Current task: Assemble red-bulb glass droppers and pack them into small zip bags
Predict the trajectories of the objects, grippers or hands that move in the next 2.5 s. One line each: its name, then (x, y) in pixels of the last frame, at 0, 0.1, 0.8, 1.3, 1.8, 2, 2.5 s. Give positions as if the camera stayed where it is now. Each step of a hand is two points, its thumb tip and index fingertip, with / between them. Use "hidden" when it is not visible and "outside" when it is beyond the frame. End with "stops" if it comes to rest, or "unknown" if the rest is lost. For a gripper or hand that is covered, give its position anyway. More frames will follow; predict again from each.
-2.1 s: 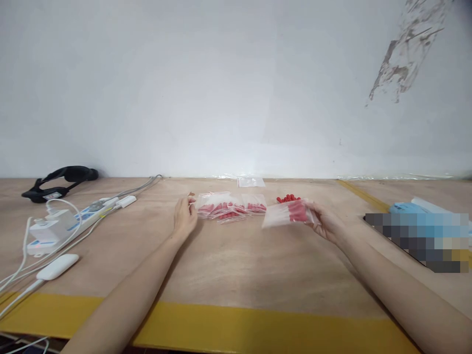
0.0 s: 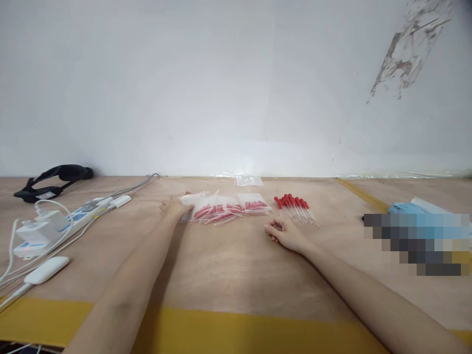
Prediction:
empty clear zip bag: (193, 200) (194, 199) (184, 191) (176, 185) (247, 241) (247, 241) (257, 249)
right hand: (265, 227)/(268, 231) (264, 227)/(268, 231) (265, 228)/(268, 232) (266, 227)/(269, 230) (299, 209)/(296, 209) (283, 204)/(283, 207) (280, 199)/(283, 200)

